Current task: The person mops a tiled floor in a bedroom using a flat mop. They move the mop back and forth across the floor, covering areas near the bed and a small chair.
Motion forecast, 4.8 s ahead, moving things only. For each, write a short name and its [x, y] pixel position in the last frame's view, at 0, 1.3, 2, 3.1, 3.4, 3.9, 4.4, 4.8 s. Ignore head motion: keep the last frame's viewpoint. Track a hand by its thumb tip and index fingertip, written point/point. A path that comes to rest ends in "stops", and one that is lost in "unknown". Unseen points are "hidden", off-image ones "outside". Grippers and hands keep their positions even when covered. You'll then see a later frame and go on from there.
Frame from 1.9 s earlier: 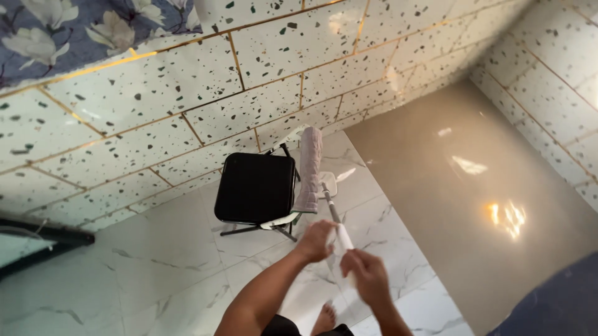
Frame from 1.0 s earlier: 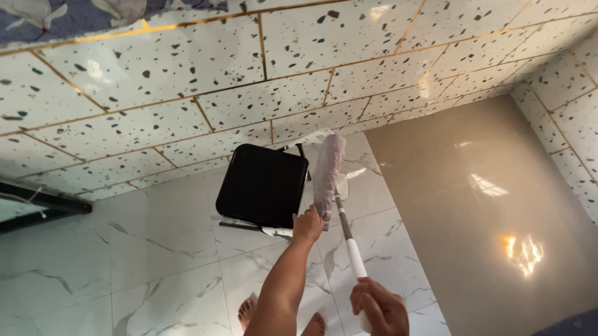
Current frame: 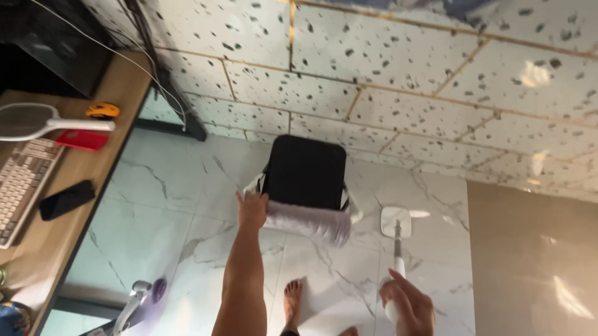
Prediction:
white flat mop with long handle: [398, 252] [456, 294] [450, 257] [468, 210] [463, 204] [477, 197] [460, 201] [503, 223]
black folding chair with towel-covered backrest: [304, 187] [284, 188] stops
left hand: [260, 204]/[264, 195] [461, 324]/[454, 318] [469, 302]/[464, 290] [479, 248]/[482, 245] [474, 237]/[480, 233] [476, 239]/[480, 235] [472, 243]/[475, 241] [491, 268]/[489, 259]
right hand: [396, 282]/[389, 297] outside [508, 332]/[499, 330] [572, 292]/[555, 294] [565, 268]/[551, 276] [538, 266]/[526, 273] [560, 279]/[543, 283] [504, 274]/[492, 274]

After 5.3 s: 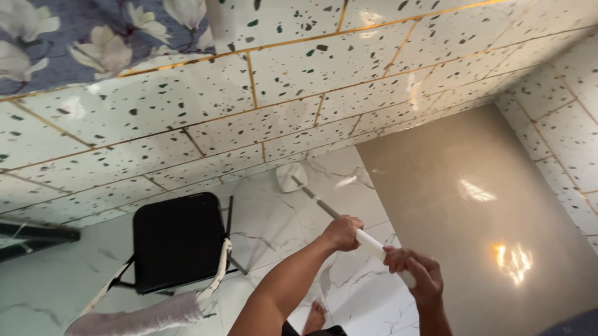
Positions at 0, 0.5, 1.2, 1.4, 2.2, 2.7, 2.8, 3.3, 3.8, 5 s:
white flat mop with long handle: [328, 208] [305, 221] [325, 240] [328, 266] outside outside outside outside outside outside
left hand: [358, 238]/[358, 235] [337, 242]/[338, 239] [355, 269]/[347, 264] [362, 293]/[357, 287] outside outside outside outside outside outside
right hand: [413, 261]/[404, 272] [387, 262]/[381, 274] [387, 306]/[383, 316] [396, 326]/[389, 329] outside outside outside outside outside outside

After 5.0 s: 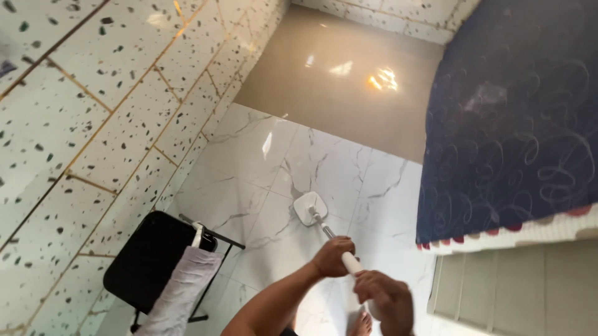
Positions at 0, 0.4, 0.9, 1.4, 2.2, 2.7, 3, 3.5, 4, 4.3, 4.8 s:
white flat mop with long handle: [329, 232] [310, 205] [332, 243] [357, 230] [370, 242] [403, 269] [393, 242] [440, 301] [451, 293] outside [463, 292]
left hand: [359, 262]/[351, 257] [311, 242]/[322, 228] [349, 281]/[347, 272] [360, 279]/[366, 265] [364, 297]/[369, 271] [406, 320]/[406, 310] [394, 304]/[394, 279] outside outside outside outside
right hand: [374, 286]/[364, 298] [312, 273]/[305, 279] [354, 315]/[346, 322] [369, 308]/[362, 312] [363, 326]/[363, 332] outside [397, 326]/[388, 326] outside outside outside outside

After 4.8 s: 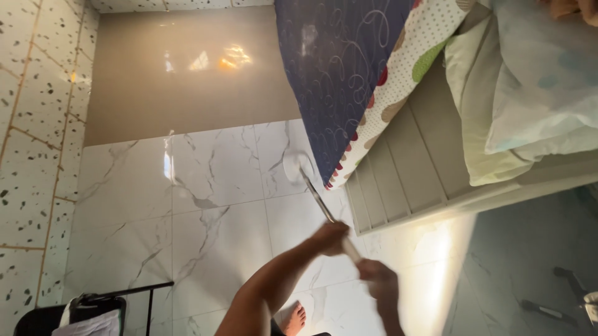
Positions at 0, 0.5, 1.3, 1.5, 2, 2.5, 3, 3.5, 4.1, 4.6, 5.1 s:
white flat mop with long handle: [322, 205] [313, 199] [364, 270] [356, 269] [255, 211] [190, 179] [171, 135] [184, 125] [198, 133] [220, 135] [281, 168]
left hand: [345, 249]/[346, 236] [333, 237]/[335, 229] [405, 323]/[402, 317] [390, 313]/[390, 312] [289, 257]/[289, 238] [229, 204]/[221, 206] [204, 175]/[194, 170] [224, 154]/[219, 153] [244, 167]/[234, 166] [242, 187]/[244, 171] [323, 190]/[321, 182]
right hand: [373, 268]/[363, 268] [353, 259]/[347, 257] outside outside [310, 261]/[306, 274] [193, 220]/[196, 226] [170, 180]/[175, 188] [201, 146]/[196, 154] [210, 157]/[209, 169] [219, 188]/[222, 194] [345, 173]/[344, 192]

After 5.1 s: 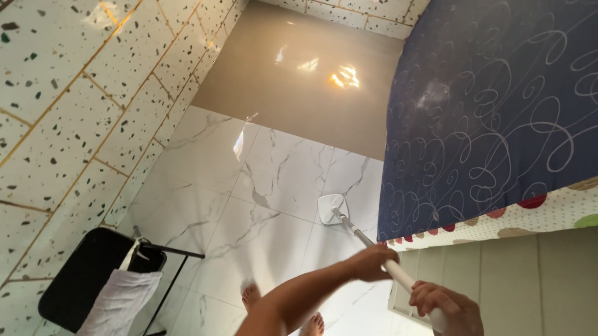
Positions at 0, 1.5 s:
white flat mop with long handle: [363, 238] [229, 201]
left hand: [395, 279]/[395, 267] [278, 215]/[273, 215]
right hand: [440, 291]/[431, 311] [286, 227]/[288, 228]

